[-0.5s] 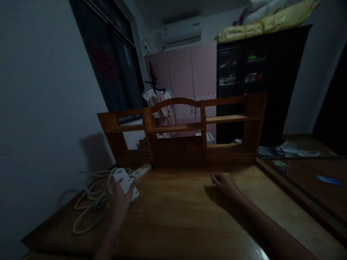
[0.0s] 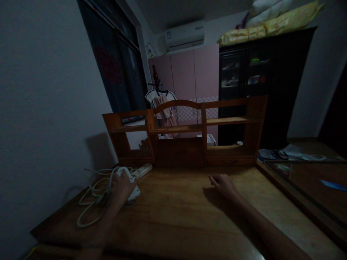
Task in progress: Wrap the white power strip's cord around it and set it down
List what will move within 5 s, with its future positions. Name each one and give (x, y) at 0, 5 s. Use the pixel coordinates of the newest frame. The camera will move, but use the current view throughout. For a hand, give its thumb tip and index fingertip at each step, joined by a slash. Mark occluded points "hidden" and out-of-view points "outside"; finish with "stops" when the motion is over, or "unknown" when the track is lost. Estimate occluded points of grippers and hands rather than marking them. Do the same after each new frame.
white power strip with blue sockets and grey cord: (128, 183) (167, 174)
left hand: (136, 177)/(125, 173) (167, 167)/(172, 175)
right hand: (210, 176)/(213, 186) (185, 200)/(188, 199)

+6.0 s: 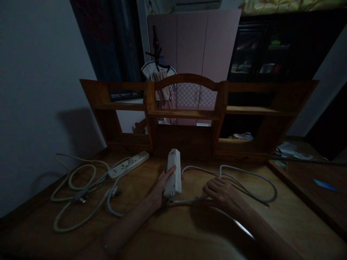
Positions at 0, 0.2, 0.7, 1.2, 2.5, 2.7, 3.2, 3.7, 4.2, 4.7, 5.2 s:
white power strip with blue sockets and grey cord: (173, 174) (171, 171) (179, 173) (171, 170) (169, 170) (163, 167) (171, 173) (186, 206) (190, 210) (188, 200) (194, 226)
left hand: (175, 168)/(177, 169) (175, 168)/(176, 163) (180, 170)/(178, 161) (169, 165)/(174, 167) (172, 166)/(175, 168) (160, 160)/(169, 162) (174, 165)/(182, 167) (190, 200)/(198, 198) (197, 194)/(202, 213) (191, 183)/(201, 198) (200, 235)/(208, 226)
right hand: (203, 200)/(206, 196) (197, 205)/(194, 202) (207, 190)/(206, 189) (207, 193)/(205, 189) (203, 199)/(200, 197) (201, 204)/(199, 202) (203, 190)/(203, 190) (204, 197)/(206, 189) (203, 193)/(211, 188) (211, 188)/(215, 181) (215, 186)/(220, 181)

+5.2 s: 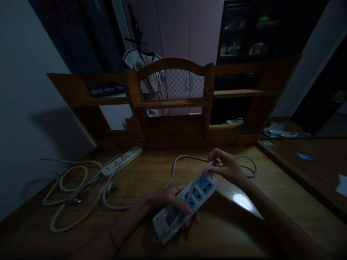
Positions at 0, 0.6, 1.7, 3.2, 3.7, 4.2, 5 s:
white power strip with blue sockets and grey cord: (186, 207) (172, 170) (172, 164) (180, 171) (175, 177) (169, 171) (176, 172)
left hand: (191, 213)/(200, 205) (178, 165)/(183, 167) (172, 169)/(177, 150) (187, 178)/(174, 156) (178, 165)/(176, 158) (177, 163)/(166, 148) (180, 176)/(187, 158)
right hand: (204, 169)/(210, 163) (197, 166)/(196, 168) (197, 174)/(197, 176) (199, 164)/(199, 172) (200, 167)/(198, 165) (195, 173)/(196, 174) (201, 184)/(192, 179)

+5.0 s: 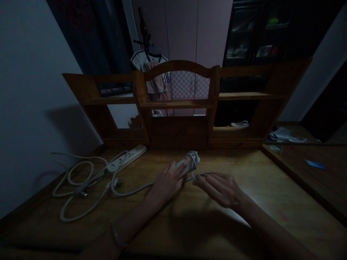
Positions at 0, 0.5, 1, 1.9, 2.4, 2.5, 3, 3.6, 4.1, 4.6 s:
white power strip with blue sockets and grey cord: (179, 172) (190, 183) (192, 190) (175, 173) (176, 177) (177, 177) (182, 171) (174, 168) (167, 167) (180, 177)
left hand: (182, 176)/(190, 158) (189, 194)/(199, 174) (193, 197)/(201, 183) (180, 163)/(183, 167) (181, 166)/(186, 176) (183, 167)/(186, 172) (192, 177)/(185, 155) (178, 172)/(183, 153) (175, 169)/(175, 151) (190, 183)/(189, 161)
right hand: (203, 186)/(195, 180) (209, 168)/(211, 165) (209, 171)/(203, 174) (202, 172)/(199, 167) (204, 174)/(201, 167) (205, 175)/(201, 168) (200, 181)/(198, 179) (197, 177)/(197, 176) (197, 176)/(197, 179) (199, 176)/(201, 172)

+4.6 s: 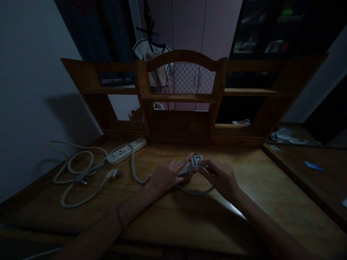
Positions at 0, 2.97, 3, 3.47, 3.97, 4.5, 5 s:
white power strip with blue sockets and grey cord: (180, 170) (171, 165) (173, 166) (174, 174) (176, 173) (170, 168) (168, 163)
left hand: (190, 177)/(189, 156) (171, 147)/(179, 162) (174, 148)/(181, 163) (178, 156)/(187, 167) (176, 157)/(184, 164) (171, 151)/(179, 161) (177, 155)/(176, 153)
right hand: (199, 170)/(201, 166) (252, 155)/(249, 147) (253, 158)/(249, 149) (206, 153)/(201, 136) (193, 163)/(187, 161) (192, 162)/(193, 164) (192, 163)/(195, 164)

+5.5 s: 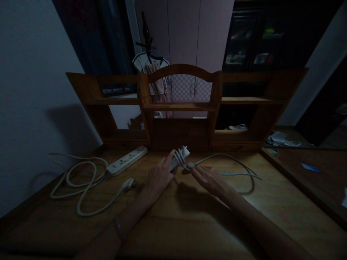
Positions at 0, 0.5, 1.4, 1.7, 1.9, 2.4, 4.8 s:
white power strip with blue sockets and grey cord: (171, 165) (173, 170) (192, 192) (191, 189) (192, 188) (186, 178) (174, 174)
left hand: (174, 168)/(174, 150) (172, 172)/(185, 156) (193, 189)/(194, 188) (188, 188)/(195, 177) (187, 191)/(191, 176) (191, 188)/(183, 168) (165, 157)/(183, 171)
right hand: (197, 174)/(191, 173) (194, 176)/(197, 173) (200, 178)/(212, 171) (198, 170)/(209, 175) (196, 171)/(203, 178) (196, 171)/(198, 178) (197, 172)/(198, 174)

